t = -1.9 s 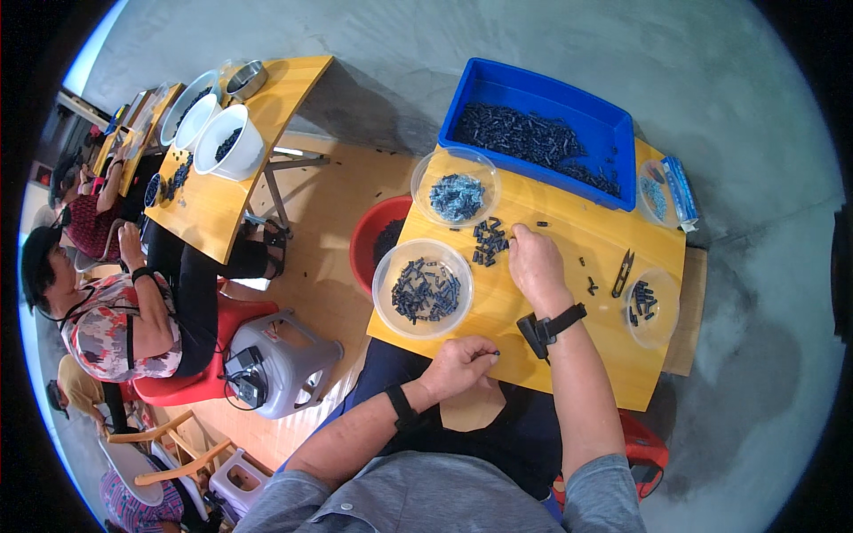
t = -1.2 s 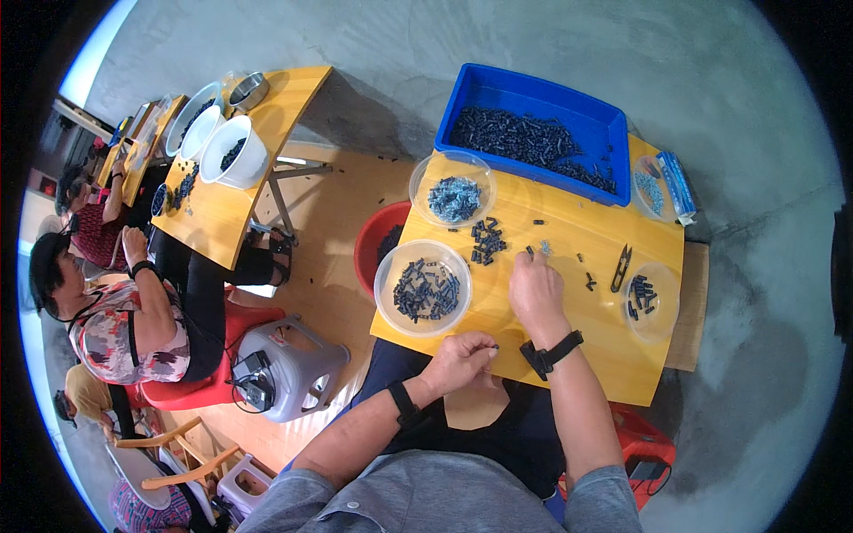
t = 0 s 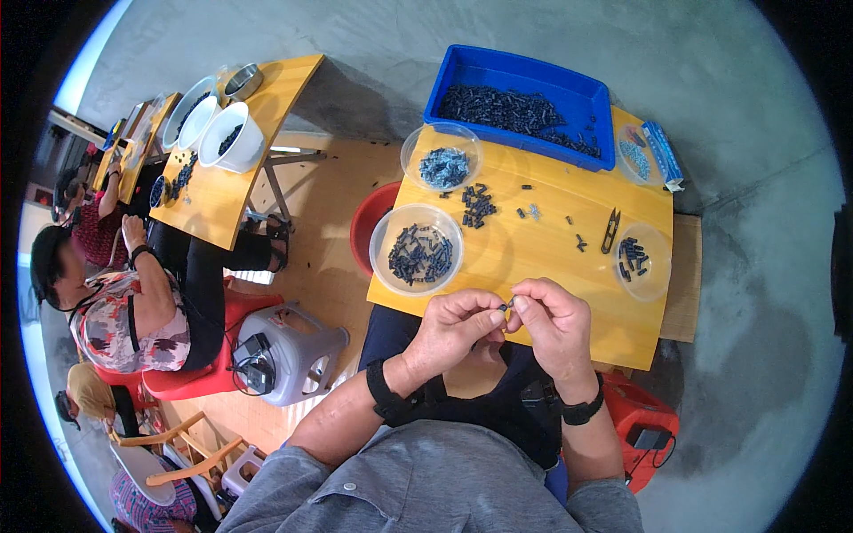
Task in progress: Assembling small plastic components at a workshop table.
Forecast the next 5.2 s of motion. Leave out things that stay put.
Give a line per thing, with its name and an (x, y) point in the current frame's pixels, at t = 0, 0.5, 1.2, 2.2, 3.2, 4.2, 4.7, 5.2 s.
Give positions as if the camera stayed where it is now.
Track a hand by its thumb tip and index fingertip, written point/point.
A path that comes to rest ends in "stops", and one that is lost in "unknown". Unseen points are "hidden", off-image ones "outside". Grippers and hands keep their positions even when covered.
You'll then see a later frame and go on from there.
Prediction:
black plastic sleeve: (503, 306) (499, 312) hidden (510, 323) hidden hidden hidden hidden
black plastic sleeve: (521, 213) (521, 213) (521, 213) (521, 213) (521, 213) (522, 210) (520, 227) (510, 270)
left hand: (500, 309)/(506, 308) (497, 314)/(503, 313) (502, 314)/(509, 319) (506, 325)/(518, 325) (502, 330)/(517, 316) (489, 316)/(494, 316) (490, 314)/(496, 311) (500, 291)/(501, 273)
right hand: (522, 299)/(514, 294) (511, 307)/(508, 302) (511, 306)/(505, 311) (520, 297)/(513, 349) (513, 310)/(508, 339) (523, 217)/(530, 217) (519, 237)/(524, 237) (516, 280)/(516, 277)

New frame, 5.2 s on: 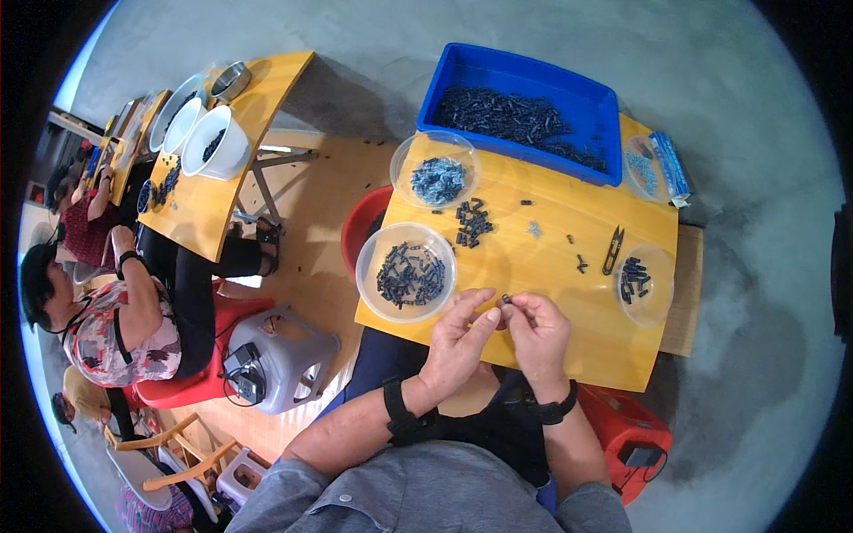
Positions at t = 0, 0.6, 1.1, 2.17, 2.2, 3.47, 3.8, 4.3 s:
black plastic sleeve: (505, 300) hidden hidden (488, 321) stops
left hand: (494, 318)/(495, 297) (485, 318)/(493, 314) (482, 321)/(486, 323) stops
right hand: (511, 306)/(512, 303) (504, 321)/(505, 317) (543, 244)/(541, 240) (533, 247)/(534, 241) (534, 248)/(535, 243) (528, 263)/(536, 259) (530, 257)/(538, 259) (548, 258)/(547, 253)

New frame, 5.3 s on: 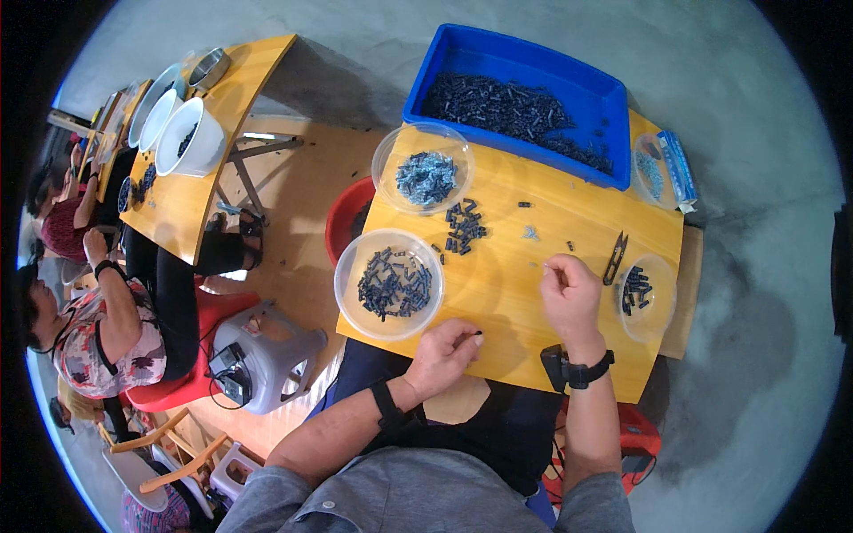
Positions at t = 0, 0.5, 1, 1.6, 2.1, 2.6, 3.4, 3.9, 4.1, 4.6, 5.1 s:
black plastic sleeve: (478, 333) (480, 333) (495, 364) (495, 372) (494, 374) (494, 388) (504, 319) (470, 349) (464, 367) (414, 352) (408, 358)
tiny light blue insert: hidden hidden (511, 362) (499, 375) (499, 378) (498, 392) hidden hidden hidden hidden hidden
left hand: (477, 339)/(477, 334) (477, 339)/(480, 335) (489, 371)/(497, 364) (489, 379)/(497, 376) (491, 384)/(497, 381) (489, 397)/(496, 395) (500, 330)/(500, 323) (467, 356)/(467, 351) (460, 370)/(460, 366) (412, 361)/(413, 355) (405, 365)/(408, 359)
right hand: (546, 270)/(550, 265) (537, 305)/(534, 298) (524, 356)/(518, 351) (510, 372)/(505, 369) (506, 379)/(503, 379) (507, 394)/(507, 390) (536, 321)/(533, 317) (529, 322)/(530, 318) (531, 309)/(534, 303) (534, 259)/(539, 255) (541, 257)/(543, 256)

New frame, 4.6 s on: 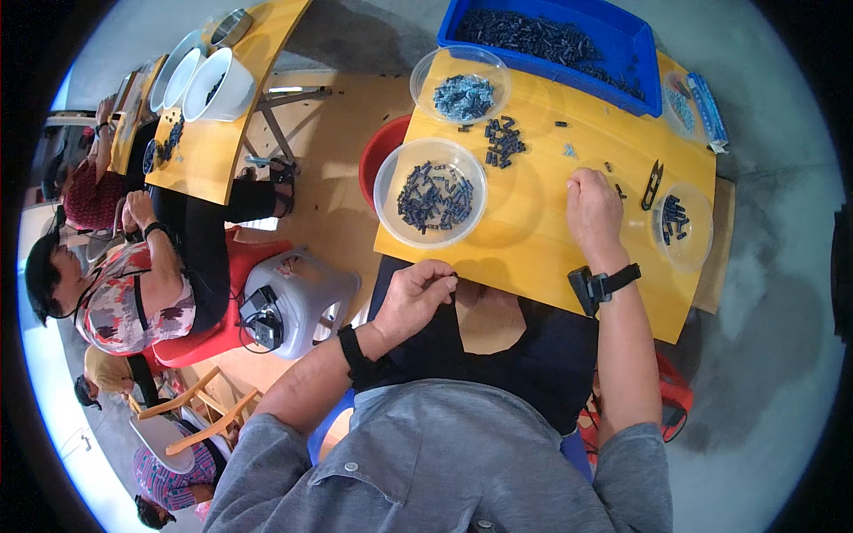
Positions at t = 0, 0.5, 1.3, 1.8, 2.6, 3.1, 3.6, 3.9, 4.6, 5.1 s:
black plastic sleeve: (453, 274) (447, 280) (515, 278) (528, 290) (529, 286) (532, 286) (528, 297) (526, 302) (514, 279) (528, 255)
tiny light blue insert: hidden hidden (553, 262) (538, 293) (534, 288) (535, 289) hidden hidden hidden hidden
small black plastic pin: (608, 167) (608, 167) (608, 167) (608, 167) (608, 167) (608, 167) (608, 167) (608, 167) (589, 191) (572, 212)
left hand: (451, 283)/(452, 278) (444, 287)/(447, 282) (509, 285)/(514, 279) (521, 300)/(527, 295) (526, 294)/(533, 298) (526, 292)/(532, 299) (523, 308)/(528, 314) (523, 307)/(524, 311) (508, 282)/(513, 284) (524, 262)/(529, 262)
right hand: (573, 183)/(577, 180) (580, 182)/(581, 182) (566, 261)/(556, 261) (550, 292)/(542, 293) (545, 297)/(542, 292) (548, 294)/(548, 290) (538, 309)/(537, 305) (597, 196)/(596, 193) (606, 175)/(605, 169) (578, 208)/(570, 208)

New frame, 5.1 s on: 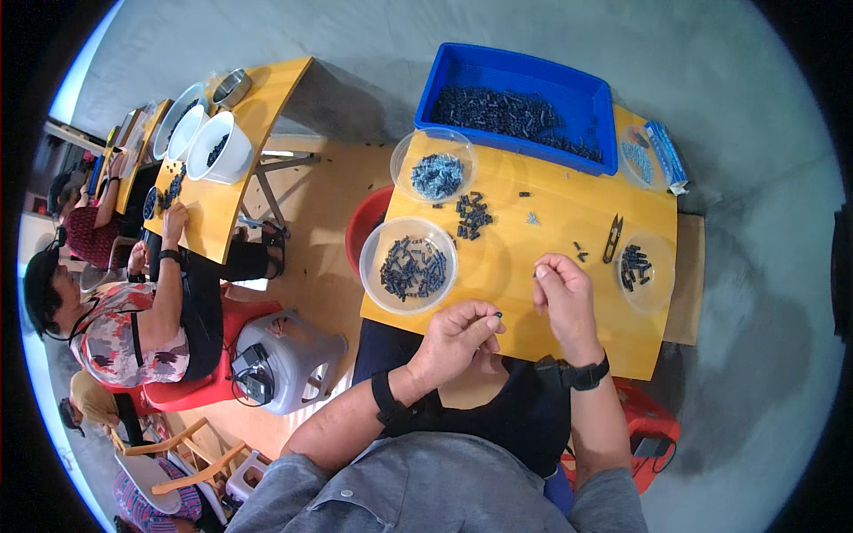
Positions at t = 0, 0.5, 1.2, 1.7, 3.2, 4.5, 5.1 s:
black plastic sleeve: (497, 314) (503, 322) (502, 322) (503, 323) (509, 324) hidden (633, 282)
small black plastic pin: (536, 273) (509, 314) (507, 317) (507, 318) hidden hidden hidden
left hand: (493, 320)/(498, 320) (496, 328)/(504, 325) (495, 326)/(504, 329) (497, 326)/(505, 331) (505, 328)/(511, 332) (506, 349)/(524, 340) (507, 345)/(512, 321)
right hand: (542, 269)/(535, 269) (518, 311)/(513, 308) (519, 312)/(511, 311) (518, 313)/(511, 312) (517, 322)/(511, 314) (506, 325)/(500, 360) (619, 282)/(625, 297)

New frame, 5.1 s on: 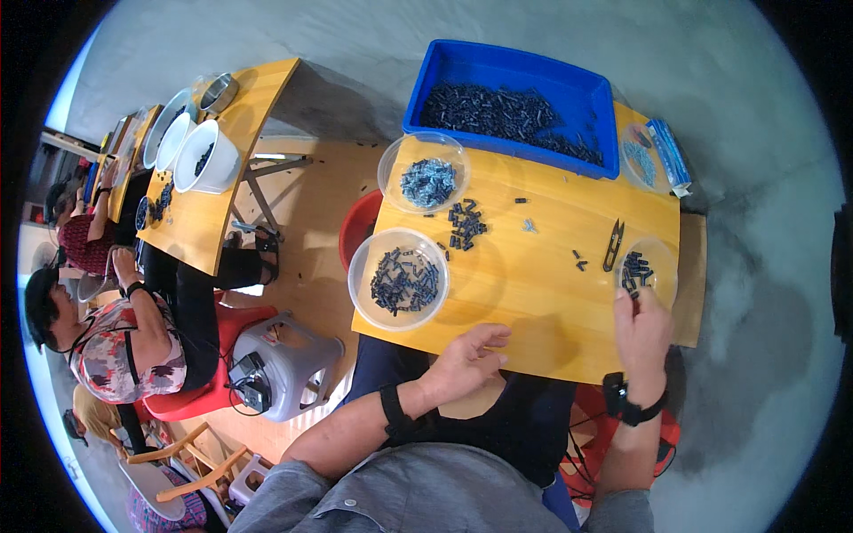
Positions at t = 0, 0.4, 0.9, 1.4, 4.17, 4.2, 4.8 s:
left hand: (503, 358)/(509, 332) (489, 338)/(492, 324) (490, 336)/(495, 328) (489, 333)/(494, 324) (499, 335)/(504, 330) (499, 335)/(504, 330) (497, 348)/(502, 342)
right hand: (619, 293)/(625, 308) (554, 259)/(559, 253) (482, 232)/(489, 221) (506, 253)/(512, 255) (526, 317)/(520, 317) (525, 319)/(519, 320) (519, 340)/(513, 338)

